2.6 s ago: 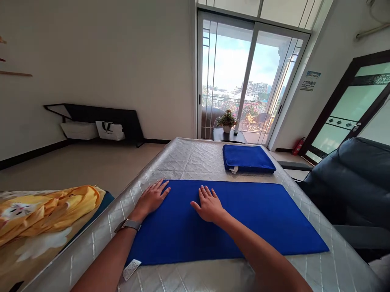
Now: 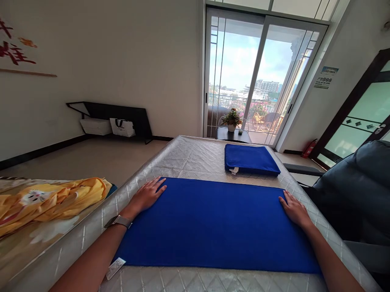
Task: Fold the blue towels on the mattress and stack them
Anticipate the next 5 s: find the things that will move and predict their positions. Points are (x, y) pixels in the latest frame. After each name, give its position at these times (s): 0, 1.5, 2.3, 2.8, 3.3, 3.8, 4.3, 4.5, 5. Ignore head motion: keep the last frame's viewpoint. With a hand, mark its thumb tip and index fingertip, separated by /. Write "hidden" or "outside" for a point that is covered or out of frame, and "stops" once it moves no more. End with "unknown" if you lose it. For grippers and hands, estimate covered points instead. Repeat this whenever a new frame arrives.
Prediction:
right hand: (281, 198)/(284, 191) (185, 195)/(194, 184) (277, 196)/(280, 189) (277, 197)/(280, 189) (240, 191)/(243, 182) (169, 196)/(182, 184) (184, 195)/(195, 184) (222, 194)/(229, 184) unknown

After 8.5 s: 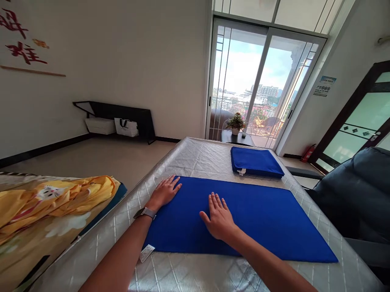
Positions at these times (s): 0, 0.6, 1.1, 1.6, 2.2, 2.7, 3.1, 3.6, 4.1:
right hand: (201, 210)/(210, 195) (223, 215)/(230, 200) (288, 220)/(294, 210) (294, 219)/(299, 210) (298, 219)/(306, 212) (222, 212)/(231, 199) (188, 219)/(198, 201) (254, 217)/(261, 205) (294, 219)/(301, 211)

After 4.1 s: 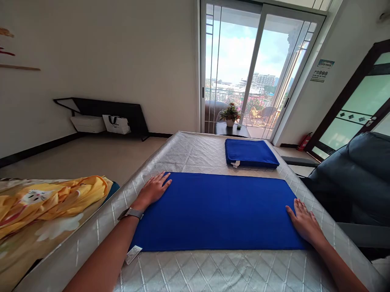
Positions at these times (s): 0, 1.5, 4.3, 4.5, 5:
left hand: (170, 181)/(170, 174) (170, 180)/(170, 174) outside (207, 192)/(200, 198) (169, 180)/(169, 175)
right hand: (288, 209)/(296, 200) (268, 185)/(273, 179) (275, 184)/(280, 179) stops

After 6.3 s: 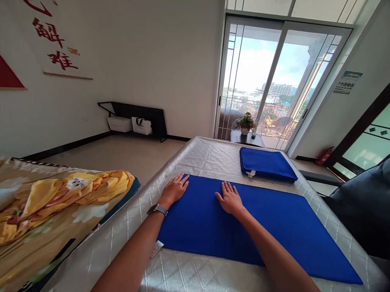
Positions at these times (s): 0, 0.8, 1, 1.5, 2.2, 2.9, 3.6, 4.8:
right hand: (216, 192)/(222, 183) (293, 198)/(297, 193) (293, 199)/(298, 193) (293, 199)/(297, 194) (224, 191)/(227, 181) (261, 196)/(265, 188) (293, 200)/(297, 193) (214, 194)/(220, 184)

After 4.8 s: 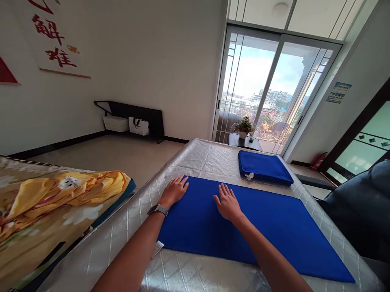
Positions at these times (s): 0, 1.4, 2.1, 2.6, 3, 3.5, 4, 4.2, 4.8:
right hand: (214, 195)/(219, 185) (287, 202)/(290, 195) (200, 195)/(209, 184) (260, 195)/(266, 189) (287, 200)/(292, 195) (288, 200)/(293, 194) (234, 193)/(239, 185) (209, 204)/(217, 192) (291, 213)/(295, 205)

